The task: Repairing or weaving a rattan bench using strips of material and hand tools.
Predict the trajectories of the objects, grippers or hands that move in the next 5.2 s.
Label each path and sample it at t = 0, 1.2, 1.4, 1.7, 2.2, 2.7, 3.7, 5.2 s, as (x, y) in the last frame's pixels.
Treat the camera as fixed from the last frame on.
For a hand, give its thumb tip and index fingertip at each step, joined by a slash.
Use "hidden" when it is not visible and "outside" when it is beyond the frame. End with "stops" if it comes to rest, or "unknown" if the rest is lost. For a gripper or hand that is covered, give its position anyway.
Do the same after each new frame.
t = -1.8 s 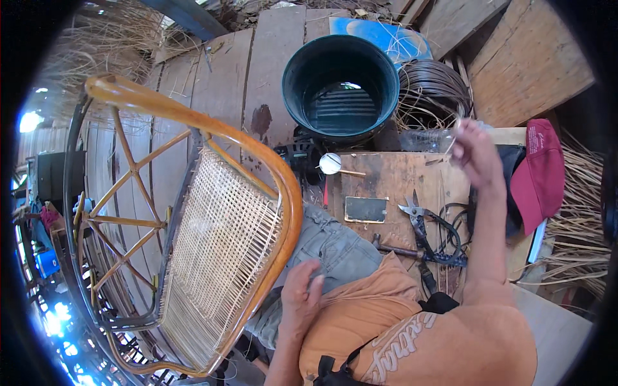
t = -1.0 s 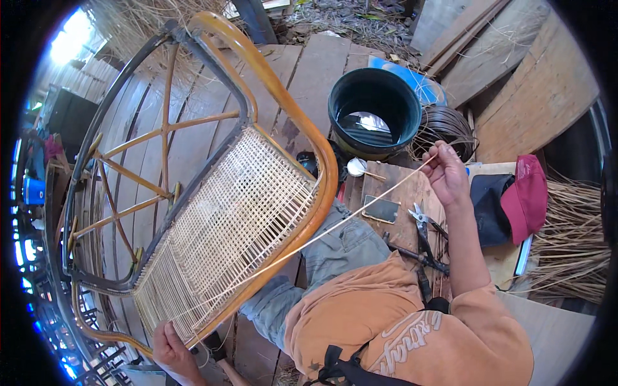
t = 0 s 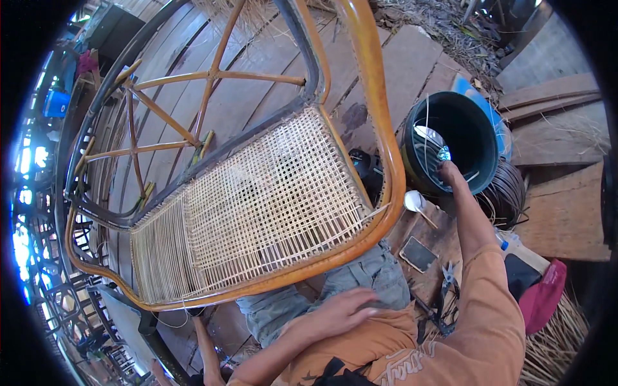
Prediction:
long thin rattan strip: (427, 135) (267, 283) (264, 282) (276, 282) (284, 285) (294, 280) (335, 280) (348, 295)
left hand: (375, 313)/(377, 297) (181, 298)/(188, 294) (179, 304)/(186, 301) (173, 296)/(179, 294) (173, 296)/(179, 295) (169, 292)/(172, 289) (332, 303)/(336, 301) (293, 328)/(293, 325)
right hand: (437, 171)/(436, 172) (394, 226)/(397, 222) (414, 216)/(414, 213) (453, 214)/(458, 214) (443, 236)/(452, 241) (446, 238)/(455, 240) (420, 253)/(415, 249) (448, 225)/(446, 223)

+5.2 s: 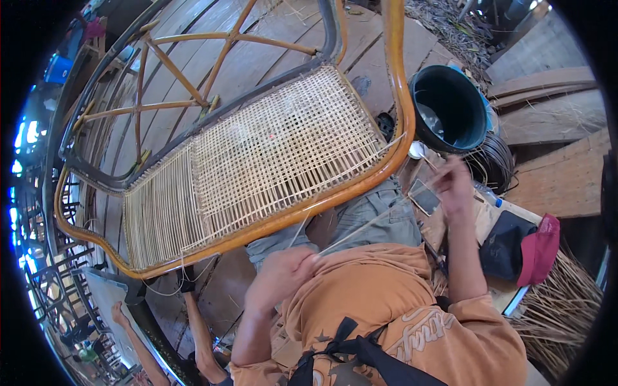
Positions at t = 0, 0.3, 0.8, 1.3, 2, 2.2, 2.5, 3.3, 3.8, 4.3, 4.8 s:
long thin rattan strip: (369, 223) (323, 260) (292, 242) (309, 228) (312, 248) (317, 244) (374, 204) (316, 192) (307, 194) (307, 185) (292, 193)
pale rattan weaving strip: (304, 195) (304, 195) (287, 201) (287, 201) (291, 197) (298, 194) (300, 191) (309, 194) (303, 193) (307, 181) (293, 190)
left hand: (316, 259)/(313, 260) (252, 293)/(247, 293) (189, 254)/(185, 248) (174, 248)/(175, 257) (195, 235)/(193, 240) (198, 235)/(194, 241) (202, 238)/(197, 246) (200, 243)/(195, 248) (199, 246)/(198, 249) (240, 195)/(234, 190) (390, 152)/(386, 148)
right hand: (452, 163)/(449, 162) (508, 141)/(504, 138) (399, 144)/(398, 141) (394, 145)/(402, 144) (453, 115)/(459, 116) (456, 113)/(462, 112) (530, 87)/(534, 86) (423, 142)/(427, 123) (425, 132)/(433, 133) (516, 84)/(515, 80) (430, 165)/(427, 160)

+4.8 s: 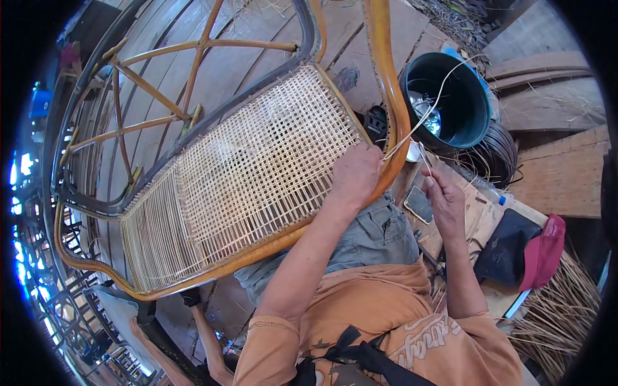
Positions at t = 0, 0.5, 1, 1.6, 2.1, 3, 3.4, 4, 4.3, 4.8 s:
small slender pick tool: (425, 159) (392, 134) (389, 144) (389, 148) hidden hidden hidden hidden hidden hidden
left hand: (381, 164)/(377, 159) (379, 167)/(377, 163) (377, 163)/(375, 159) (375, 167)/(376, 165) (377, 167)/(377, 164) (372, 165)/(373, 160) (372, 165)/(372, 161) (374, 167)/(370, 163) (385, 188)/(382, 183) (208, 250)/(206, 247)
right hand: (427, 179)/(423, 172) (413, 129)/(413, 126) (398, 136)/(395, 134) (397, 136)/(395, 138) (390, 148)/(390, 149) (391, 137)/(394, 134) (383, 155)/(385, 153) (386, 148)/(387, 148) (383, 155)/(388, 149) (391, 153)/(393, 151)

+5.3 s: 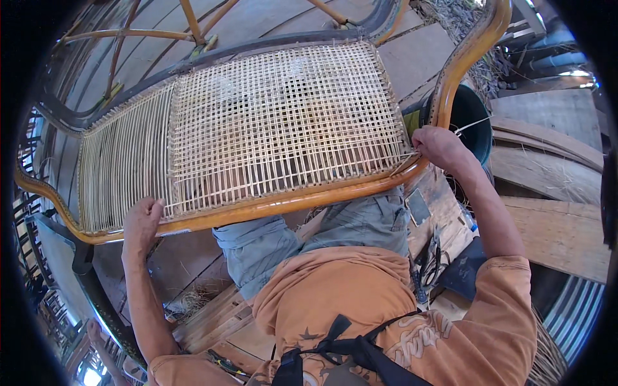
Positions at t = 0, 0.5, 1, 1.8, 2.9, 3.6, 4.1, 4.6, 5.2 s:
long thin rattan strip: (290, 179) (286, 179) (284, 178) (282, 178) (264, 183) (256, 179) (258, 179) (221, 186) (263, 179)
pale rattan weaving strip: (290, 177) (291, 168) (284, 167) (278, 157) (243, 95) (262, 176) (260, 174) (218, 171) (268, 179)
left hand: (159, 202)/(155, 213) (134, 187)/(131, 185) (134, 186)/(133, 190) (121, 182)/(118, 180) (60, 213)/(57, 216) (158, 186)/(152, 200) (150, 179)/(145, 192) (90, 210)/(88, 223) (180, 199)/(177, 194)
right hand: (422, 145)/(422, 145) (414, 148)/(416, 148) (409, 146)/(413, 147) (412, 147)/(417, 148) (429, 149)/(435, 151) (434, 143)/(439, 144) (433, 146)/(437, 149) (441, 150)/(444, 150) (435, 140)/(441, 139)

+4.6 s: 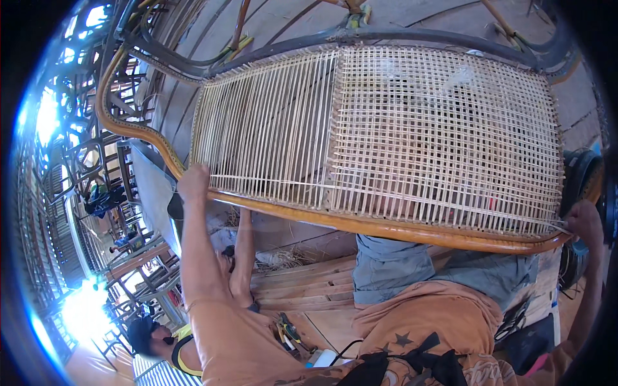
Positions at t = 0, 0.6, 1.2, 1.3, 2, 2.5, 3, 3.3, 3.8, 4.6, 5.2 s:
long thin rattan strip: (386, 196) (427, 200) (481, 212) (482, 214) (466, 209) (454, 204) (430, 198) (465, 208) (488, 214) (448, 204) (459, 214)
pale rattan weaving strip: (406, 199) (432, 201) (510, 229) (507, 227) (490, 216) (531, 240) (446, 235) (491, 243) stops
left hand: (205, 163)/(199, 173) (329, 188)/(324, 179) (321, 176)/(315, 176) (319, 176)/(311, 180) (295, 160)/(288, 165) (234, 151)/(229, 149) (332, 197)/(329, 179) (355, 204)/(349, 183) (472, 254)/(475, 223) (481, 249)/(493, 220) (436, 249)/(449, 216)
right hand: (571, 225)/(573, 227) (572, 217)/(576, 218) (581, 228)/(585, 225) (591, 232)/(595, 230) (593, 226)/(595, 226) (577, 226)/(579, 222) (557, 228)/(558, 225) (572, 233)/(573, 235) (526, 246)/(532, 227) (518, 237)/(525, 222) (514, 238)/(519, 219)

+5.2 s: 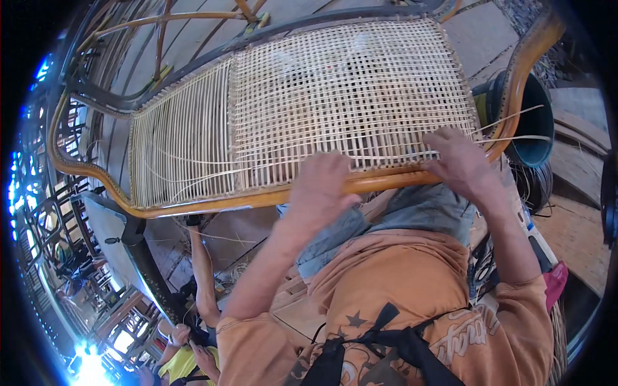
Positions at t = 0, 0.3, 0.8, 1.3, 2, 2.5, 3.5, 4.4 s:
long thin rattan strip: (362, 157) (334, 158) (282, 171) (335, 165) (359, 159) (327, 164) (377, 149) (400, 145)
pale rattan weaving strip: (333, 148) (333, 148) (333, 148) (333, 148) (359, 150) (327, 160) (375, 143) (392, 140)
left hand: (354, 198)/(351, 161) (327, 199)/(320, 161) (278, 201)/(265, 166) (274, 207)/(265, 178) (215, 161)/(213, 160) (206, 147)/(201, 145) (486, 123)/(484, 124) (486, 117)/(484, 116)
right hand: (433, 162)/(432, 142) (353, 185)/(351, 157) (304, 186)/(300, 164) (292, 191)/(286, 177) (495, 129)/(496, 128) (497, 124)/(499, 127) (496, 116)/(499, 121) (517, 170)/(516, 170)

